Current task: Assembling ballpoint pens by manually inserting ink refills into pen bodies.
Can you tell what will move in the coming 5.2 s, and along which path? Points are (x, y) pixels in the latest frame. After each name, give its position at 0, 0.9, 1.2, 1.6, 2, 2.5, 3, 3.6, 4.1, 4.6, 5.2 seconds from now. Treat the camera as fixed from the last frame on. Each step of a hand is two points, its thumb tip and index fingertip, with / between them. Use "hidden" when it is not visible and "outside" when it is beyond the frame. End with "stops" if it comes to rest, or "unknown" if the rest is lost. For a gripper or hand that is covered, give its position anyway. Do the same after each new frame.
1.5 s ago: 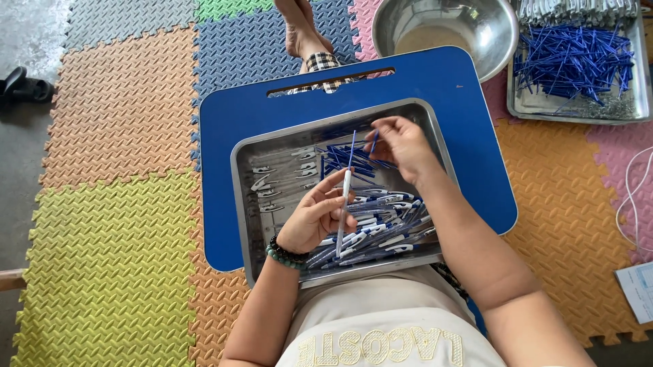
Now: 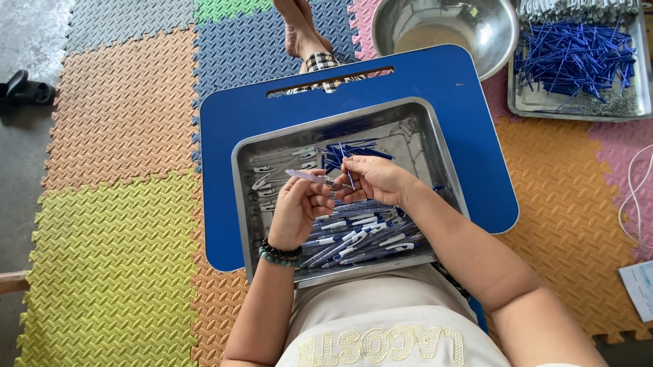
clear pen body with white clip: hidden hidden hidden hidden (312, 171) (337, 194) (338, 194) (340, 197) (349, 206) (349, 212) (344, 211)
blue ink refill: hidden hidden hidden (366, 121) (341, 150) (367, 159) (365, 168) (357, 180) (376, 159) (415, 137) (354, 158)
left hand: (305, 175)/(318, 171) (297, 175)/(295, 167) (320, 183)/(324, 178) (328, 196)/(327, 189) (302, 162)/(303, 152) (336, 191)/(328, 168) (340, 193)/(327, 168) (341, 193)/(330, 170) (350, 202)/(347, 178) (351, 210)/(353, 185) (341, 203)/(343, 177)
right hand: (348, 154)/(347, 167) (372, 176)/(373, 172) (359, 155)/(363, 150) (362, 140)/(361, 139) (346, 166)/(348, 164) (339, 172)/(344, 167) (339, 186)/(344, 179) (341, 187)/(340, 178) (347, 164)/(351, 171) (387, 132)/(384, 140) (353, 159)/(351, 170)

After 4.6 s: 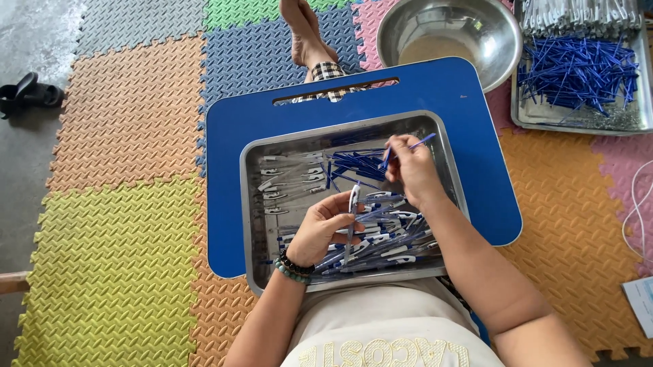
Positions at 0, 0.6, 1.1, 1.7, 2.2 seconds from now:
clear pen body with white clip: (351, 219) (345, 217) (340, 222) (316, 209) (298, 188)
blue ink refill: (416, 145) (356, 165) (358, 174) (368, 168) (416, 120)
left hand: (353, 217)/(355, 192) (342, 210)/(345, 184) (340, 207)/(347, 186) (320, 191)/(332, 187) (279, 188)/(271, 187)
right hand: (390, 140)/(386, 148) (355, 166)/(353, 177) (366, 161)/(358, 165) (373, 157)/(371, 162) (405, 130)/(409, 131)

